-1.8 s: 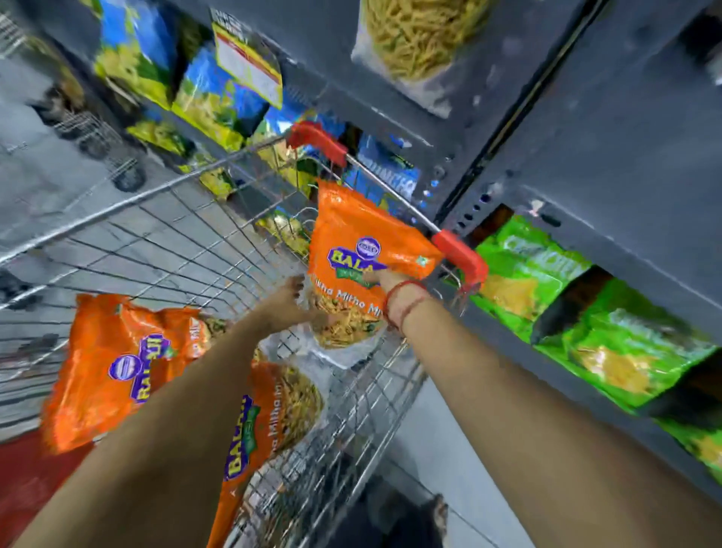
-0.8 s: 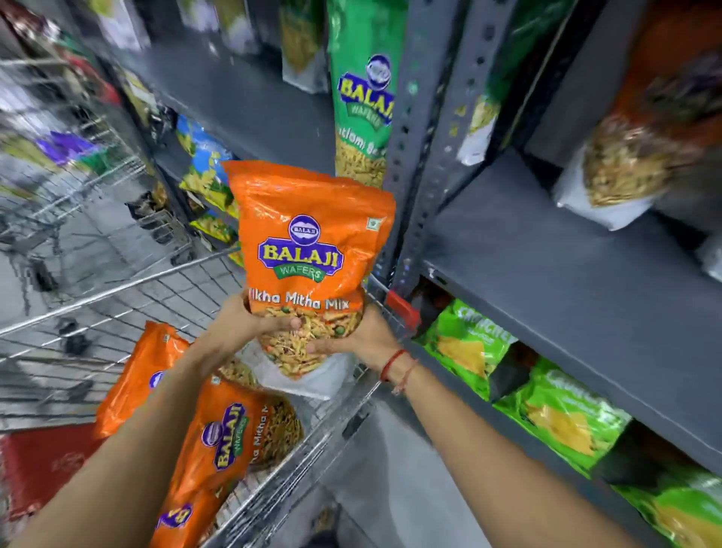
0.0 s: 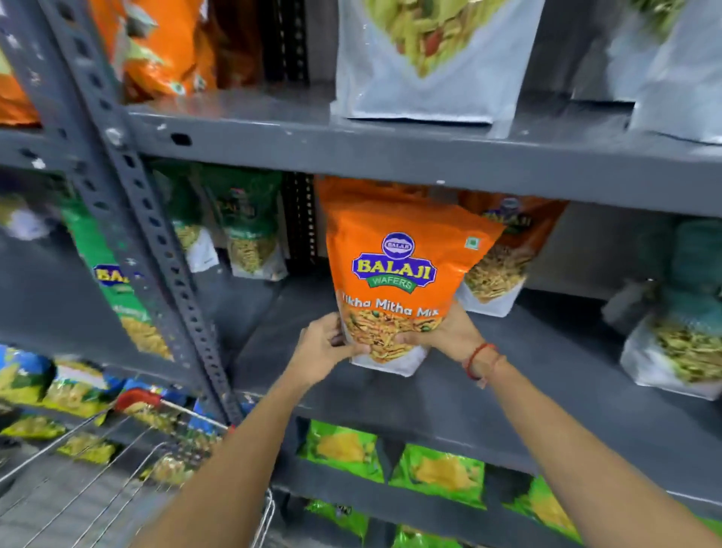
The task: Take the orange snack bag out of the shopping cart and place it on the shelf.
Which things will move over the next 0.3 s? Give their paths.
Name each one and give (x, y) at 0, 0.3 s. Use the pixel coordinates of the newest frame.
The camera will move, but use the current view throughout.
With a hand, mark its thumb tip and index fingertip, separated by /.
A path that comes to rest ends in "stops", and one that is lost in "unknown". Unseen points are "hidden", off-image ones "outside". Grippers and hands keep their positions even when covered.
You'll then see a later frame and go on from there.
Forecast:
left hand: (365, 356)/(361, 328) (377, 343)/(368, 319)

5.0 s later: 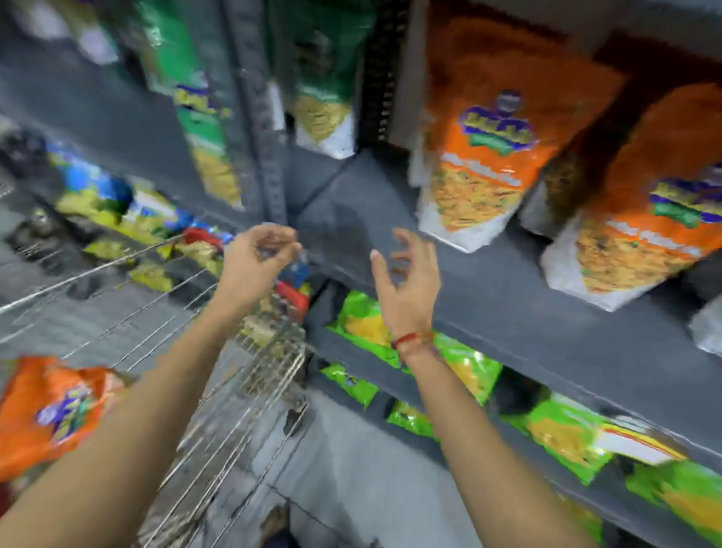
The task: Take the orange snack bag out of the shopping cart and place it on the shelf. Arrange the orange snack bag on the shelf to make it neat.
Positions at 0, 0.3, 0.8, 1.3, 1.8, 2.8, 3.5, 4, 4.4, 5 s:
orange Balaji snack bag: (59, 412) (59, 412) (62, 419) (69, 418) (84, 364) (496, 210) (522, 203) stops
left hand: (297, 251)/(297, 241) (88, 353)/(78, 355) (79, 438)/(71, 449) (107, 419)/(89, 435) (86, 404)/(59, 413) (476, 225)/(470, 195) (379, 263)/(375, 250) (96, 395)/(93, 388) (51, 486)/(44, 484) (101, 478)/(92, 488)
right hand: (377, 252)/(392, 232) (173, 316)/(173, 293) (132, 419)/(141, 371) (143, 413)/(137, 386) (150, 397)/(159, 344) (483, 277)/(518, 238) (496, 291)/(536, 280) (162, 368)/(173, 344) (134, 448)/(143, 431) (159, 449)/(163, 434)

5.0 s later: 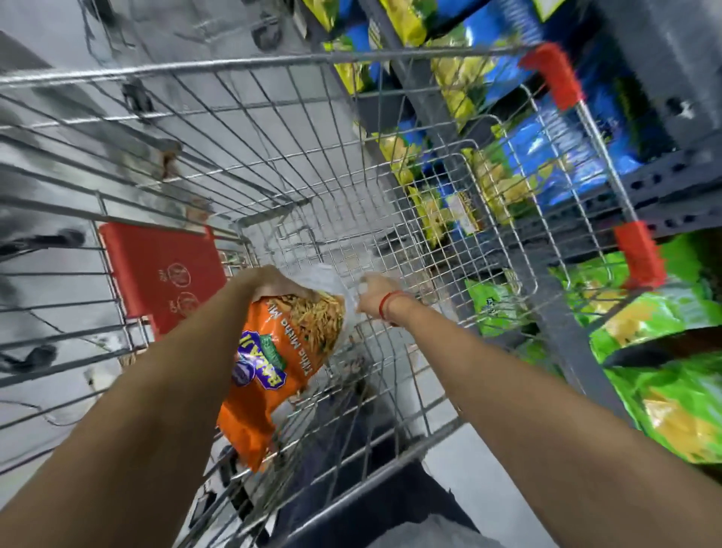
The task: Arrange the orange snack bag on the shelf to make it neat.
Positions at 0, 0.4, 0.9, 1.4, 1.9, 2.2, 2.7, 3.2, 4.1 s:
orange Balaji snack bag: (273, 353) (338, 300) outside hidden hidden outside outside stops
left hand: (300, 297)/(286, 296) (406, 309)/(406, 249) outside/(637, 265) outside outside outside outside outside outside
right hand: (360, 307)/(360, 288) (432, 324)/(421, 238) (684, 372)/outside outside outside outside outside outside outside

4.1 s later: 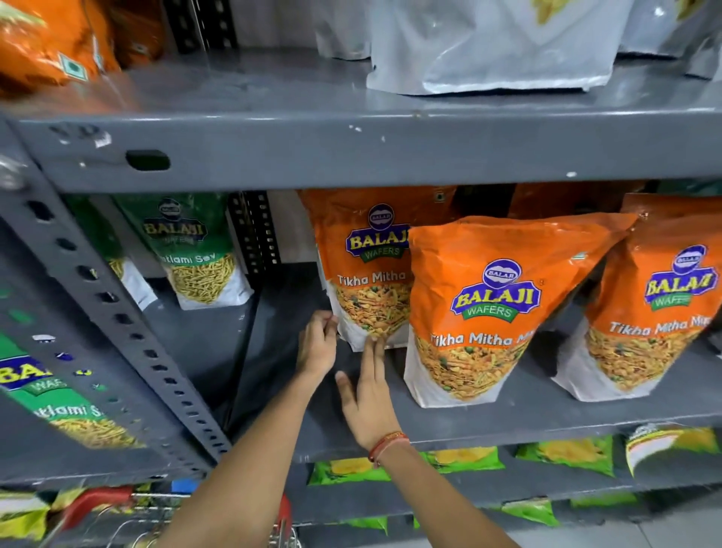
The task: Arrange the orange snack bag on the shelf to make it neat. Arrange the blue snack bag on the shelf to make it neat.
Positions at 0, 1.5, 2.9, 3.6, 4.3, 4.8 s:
orange Balaji snack bag: (370, 262) (382, 206) stops
orange Balaji snack bag: (558, 201) (558, 201) (516, 261) (580, 183) stops
orange Balaji snack bag: (487, 307) (401, 315) (340, 319) stops
orange Balaji snack bag: (666, 299) (666, 299) (666, 299) (652, 297) (604, 305) (600, 304)
left hand: (330, 323)/(333, 320) (333, 217)/(336, 237) (462, 312)/(458, 311) (589, 387)/(571, 362) (604, 369)/(516, 327) outside/(718, 355)
right hand: (338, 368)/(370, 331) (399, 404)/(430, 367) (497, 354)/(508, 324) (655, 370)/(651, 337) (588, 389)/(602, 349) outside

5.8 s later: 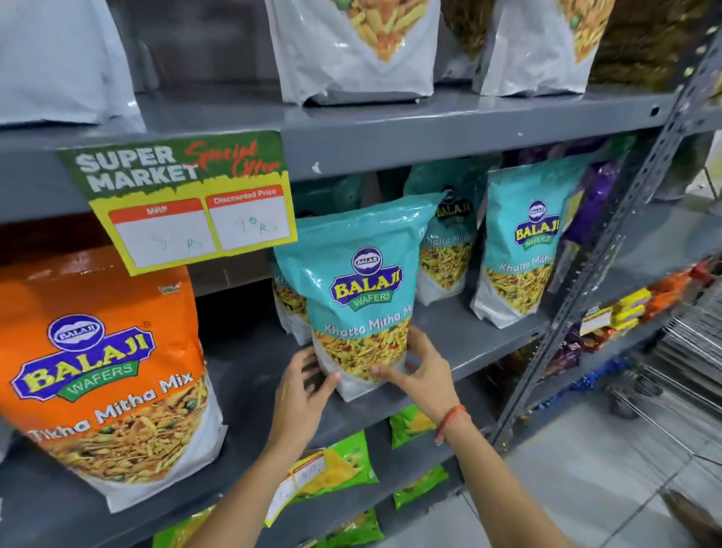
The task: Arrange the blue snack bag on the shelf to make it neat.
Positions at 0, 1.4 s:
teal-blue Balaji snack bag: (361, 294) (321, 287)
teal-blue Balaji snack bag: (530, 240) (510, 243)
left hand: (339, 372)/(325, 351) (459, 310)/(453, 299)
right hand: (370, 366)/(398, 322) (516, 297)/(514, 287)

